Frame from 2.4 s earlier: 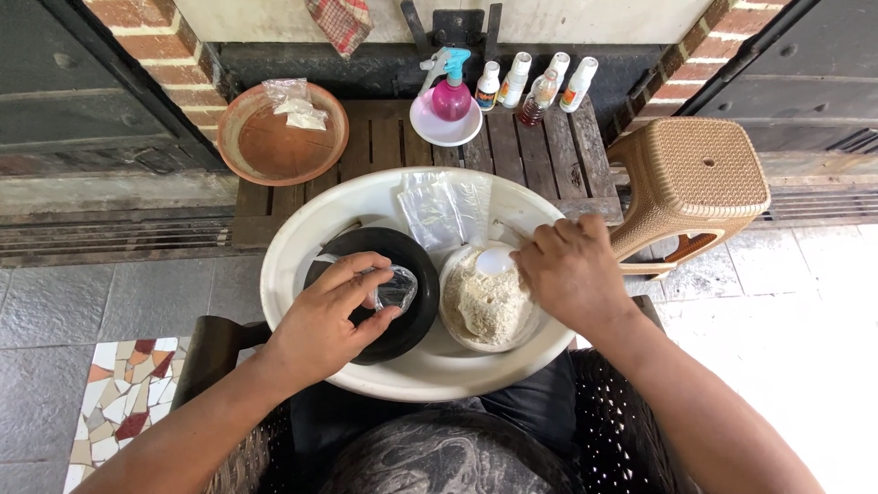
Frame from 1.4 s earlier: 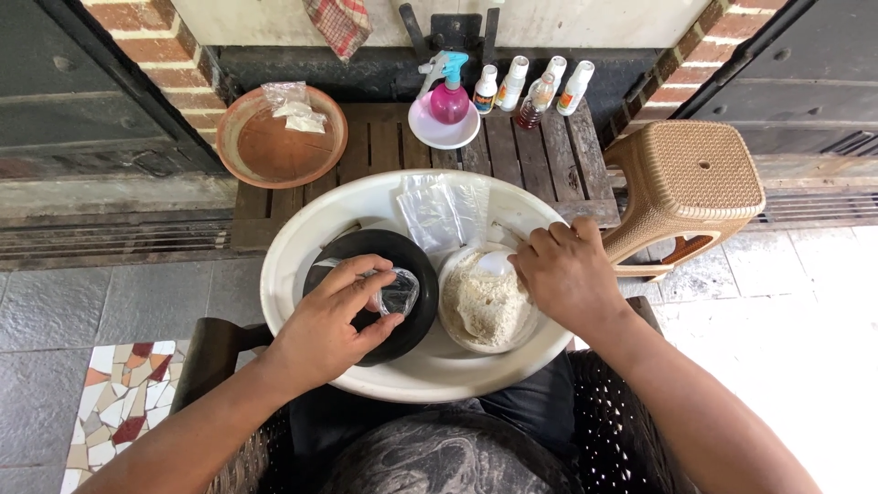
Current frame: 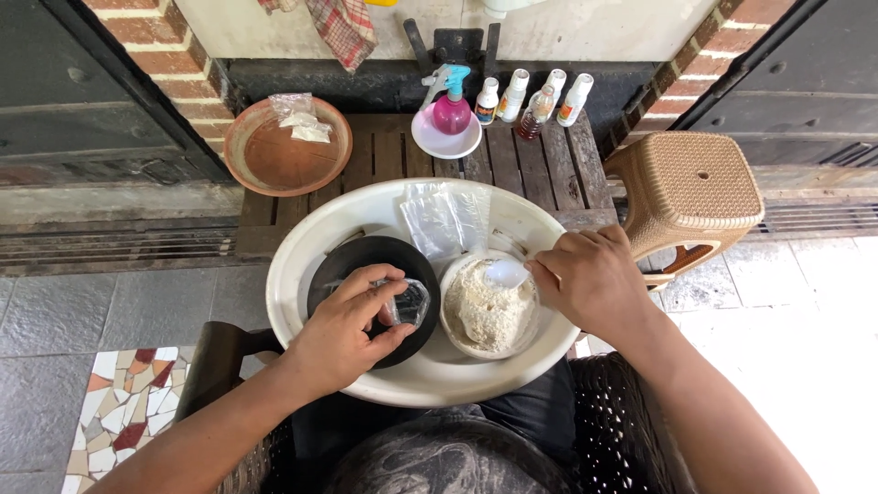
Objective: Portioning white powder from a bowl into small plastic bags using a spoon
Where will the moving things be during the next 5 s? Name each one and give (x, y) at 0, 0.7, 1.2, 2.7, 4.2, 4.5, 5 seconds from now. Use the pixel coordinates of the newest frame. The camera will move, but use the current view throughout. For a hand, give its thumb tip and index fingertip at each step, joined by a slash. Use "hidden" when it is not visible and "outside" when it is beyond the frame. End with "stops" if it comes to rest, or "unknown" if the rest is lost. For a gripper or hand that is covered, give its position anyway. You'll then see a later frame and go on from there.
white plastic spoon: (508, 273) (444, 295) (424, 301) (502, 259) stops
small clear plastic bag: (405, 303) (424, 310) (417, 301) (392, 282) (396, 290) stops
left hand: (408, 329)/(406, 287) (431, 331)/(425, 286) (423, 323)/(424, 283) (384, 307)/(390, 265) (386, 311)/(388, 267) (386, 312)/(391, 270) (388, 316)/(395, 273)
right hand: (537, 264)/(545, 268) (476, 277)/(494, 290) (446, 319)/(456, 321) (528, 254)/(536, 261) (530, 260)/(540, 269) (523, 264)/(535, 268) (523, 263)/(536, 267)

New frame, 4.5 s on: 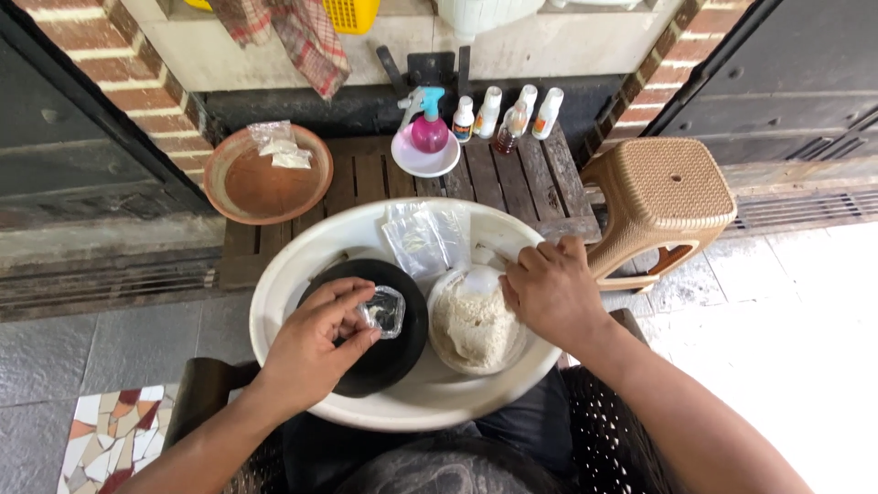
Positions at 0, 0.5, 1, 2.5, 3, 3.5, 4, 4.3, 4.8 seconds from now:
white plastic spoon: (483, 280) (482, 276) (487, 274) (486, 276) (483, 277) (486, 277) (491, 278) (467, 296) (404, 300)
left hand: (373, 332)/(375, 289) (375, 336)/(379, 291) (377, 337)/(381, 293) (378, 339)/(383, 296) (377, 336)/(383, 294) (377, 336)/(379, 291) (382, 330)/(383, 286) (386, 325)/(390, 282) (389, 326)/(395, 283)
right hand: (506, 274)/(517, 277) (505, 273)/(519, 275) (507, 270)/(521, 274) (506, 271)/(520, 279) (504, 267)/(518, 275) (512, 272)/(526, 279) (523, 278)/(527, 279) (501, 286)/(501, 285) (432, 292)/(449, 301)

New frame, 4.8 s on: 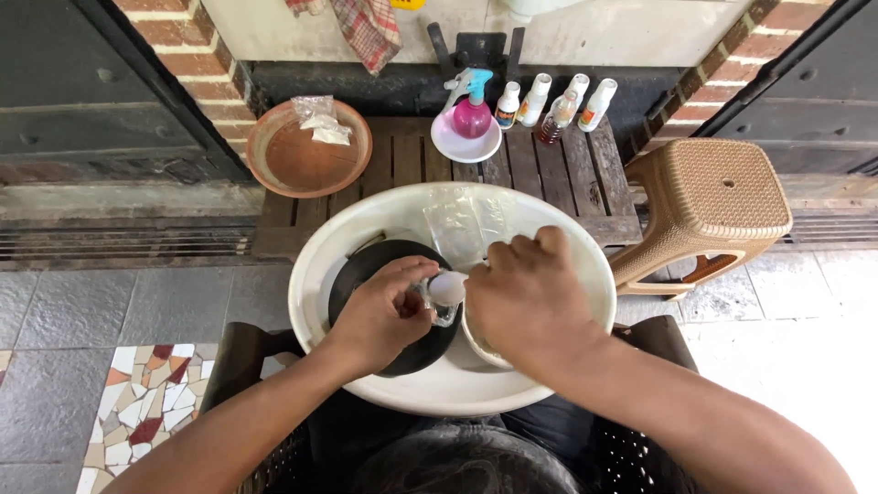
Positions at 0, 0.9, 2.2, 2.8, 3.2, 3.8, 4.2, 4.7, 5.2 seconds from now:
white plastic spoon: (449, 288) (514, 278) (521, 270) stops
small clear plastic bag: (438, 305) (419, 290) (421, 288) (423, 298) stops
left hand: (429, 312)/(437, 269) (404, 314)/(415, 268) (407, 316)/(418, 269) (409, 316)/(424, 273) (412, 319)/(426, 276) stops
right hand: (478, 282)/(494, 293) (536, 261)/(548, 273) (546, 269)/(559, 274) (546, 269)/(558, 277) (549, 272)/(553, 264) (550, 261)/(557, 268) (557, 257)/(564, 264) (550, 262)/(564, 273) (549, 267)/(565, 275)

